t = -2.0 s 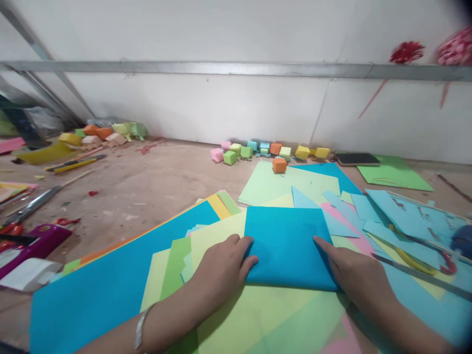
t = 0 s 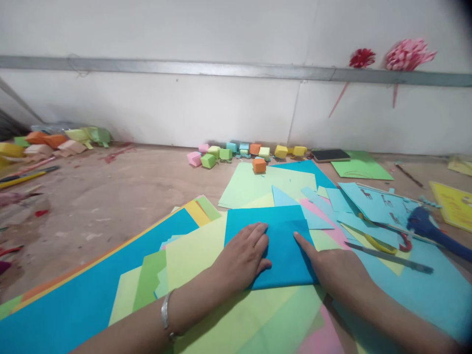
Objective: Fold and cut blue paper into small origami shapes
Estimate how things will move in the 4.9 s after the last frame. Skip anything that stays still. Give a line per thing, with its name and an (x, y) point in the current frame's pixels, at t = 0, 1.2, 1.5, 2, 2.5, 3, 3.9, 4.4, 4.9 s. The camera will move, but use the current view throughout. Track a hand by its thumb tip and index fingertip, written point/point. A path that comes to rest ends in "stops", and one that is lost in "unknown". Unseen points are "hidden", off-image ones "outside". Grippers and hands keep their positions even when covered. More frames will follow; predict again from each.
left hand: (274, 264)/(267, 242) (276, 270)/(276, 233) (276, 273)/(276, 233) (277, 277)/(276, 232) (277, 275)/(276, 233) (279, 277)/(275, 233) (288, 251)/(283, 225) (253, 267)/(265, 237) (196, 280)/(226, 244)
right hand: (329, 262)/(296, 235) (284, 271)/(284, 232) (311, 268)/(309, 233) (312, 325)/(311, 278) (298, 330)/(287, 278) (280, 267)/(280, 233) (294, 249)/(289, 227) (294, 251)/(289, 227) (294, 251)/(287, 224)

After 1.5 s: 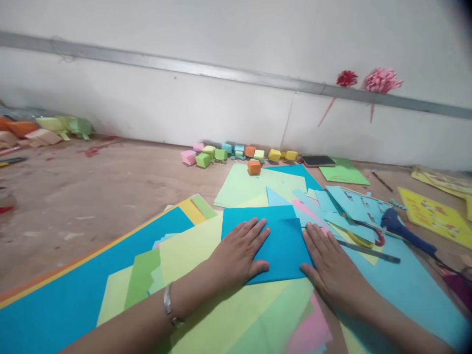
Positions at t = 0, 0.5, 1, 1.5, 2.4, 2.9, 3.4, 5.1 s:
blue folded paper sheet: (268, 245) (269, 244) (268, 245) (268, 243) (259, 242) (266, 244) (260, 244) (269, 246)
left hand: (271, 267)/(270, 231) (272, 271)/(270, 230) (272, 269)/(270, 230) (273, 271)/(269, 231) (282, 247)/(276, 223) (249, 263)/(261, 234) (194, 276)/(225, 239) (262, 240)/(264, 223)
right hand: (302, 262)/(301, 230) (302, 314)/(303, 269) (290, 320)/(282, 271) (274, 262)/(274, 231) (287, 245)/(282, 225) (287, 247)/(282, 226) (287, 247)/(280, 222) (269, 283)/(268, 285)

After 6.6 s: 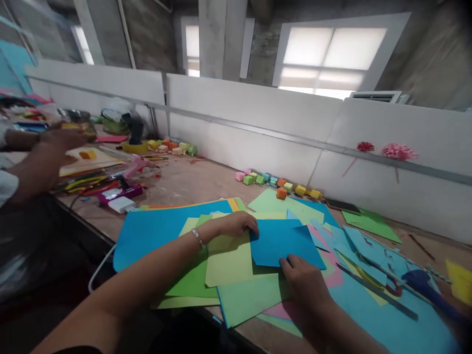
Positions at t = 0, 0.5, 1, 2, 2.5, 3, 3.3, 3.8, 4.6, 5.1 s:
blue folded paper sheet: (284, 243) (283, 245) (279, 240) (275, 243) (276, 250) (274, 249) (274, 249) (277, 256) stops
left hand: (245, 229)/(257, 238) (249, 231)/(253, 233) (246, 236)/(247, 244) (237, 250)/(234, 259) (240, 264)/(236, 277) (242, 269)/(249, 276) (244, 265)/(243, 275) (253, 267)/(248, 276) stops
right hand: (293, 272)/(285, 268) (285, 267)/(281, 268) (281, 262)/(283, 270) (292, 263)/(300, 274) (295, 262)/(299, 272) (292, 257)/(296, 266) (291, 257)/(295, 265) (292, 259)/(298, 270) (293, 263)/(296, 267) (294, 262)/(295, 266)

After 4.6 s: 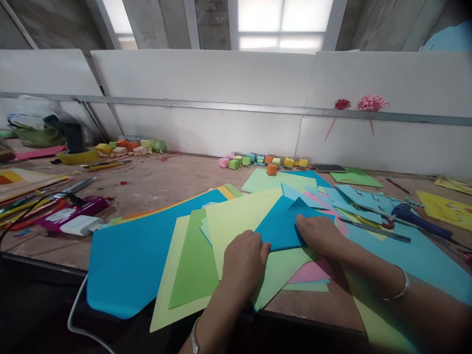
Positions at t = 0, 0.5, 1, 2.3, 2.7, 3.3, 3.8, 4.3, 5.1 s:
blue folded paper sheet: (284, 224) (283, 224) (283, 220) (286, 225) (282, 224) (288, 217) (293, 221) (297, 218) (300, 203)
left hand: (264, 243)/(259, 255) (263, 243)/(259, 255) (280, 255)/(282, 254) (282, 278)/(269, 255) (267, 250)/(255, 244) (311, 242)/(299, 217) (312, 240)/(298, 217) (299, 244)/(292, 215) (266, 218)/(266, 224)
right hand: (300, 228)/(303, 230) (300, 226)/(302, 230) (300, 222)/(302, 223) (305, 224)/(307, 225) (304, 224)/(306, 225) (310, 223)/(309, 223) (327, 212)/(321, 213) (318, 237)/(318, 242) (326, 214)/(323, 184)

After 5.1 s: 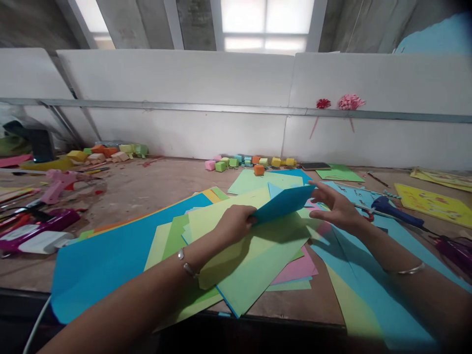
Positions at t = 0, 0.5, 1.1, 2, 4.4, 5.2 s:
blue folded paper sheet: (284, 203) (280, 204) (275, 205) (271, 210) (278, 206) (275, 201)
thin metal blade: (376, 228) (376, 228) (376, 228) (376, 228) hidden (332, 203)
left hand: (251, 219)/(251, 226) (253, 221)/(248, 223) (248, 226)/(246, 218) (244, 231)/(250, 227) (251, 229)/(250, 216) (243, 222)/(241, 219)
right hand: (308, 212)/(306, 182) (298, 216)/(295, 212) (293, 214)/(293, 198) (288, 222)/(271, 217) unknown

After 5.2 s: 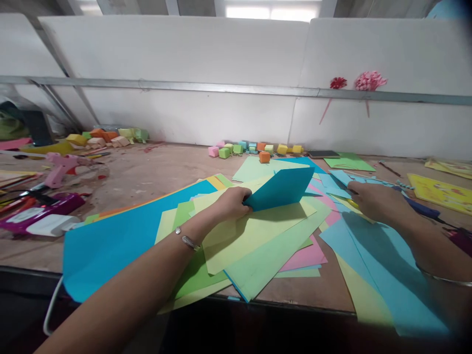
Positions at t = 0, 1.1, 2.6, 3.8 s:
blue folded paper sheet: (282, 189) (279, 191) (275, 199) (274, 199)
thin metal blade: (344, 192) (316, 194) (306, 212) (295, 216)
left hand: (249, 209)/(247, 206) (254, 204)/(244, 206) (286, 210)/(291, 208) (290, 215)/(299, 210)
right hand: (353, 196)/(348, 199) (328, 197)/(320, 199) (318, 212)/(306, 216) (307, 219)/(302, 227)

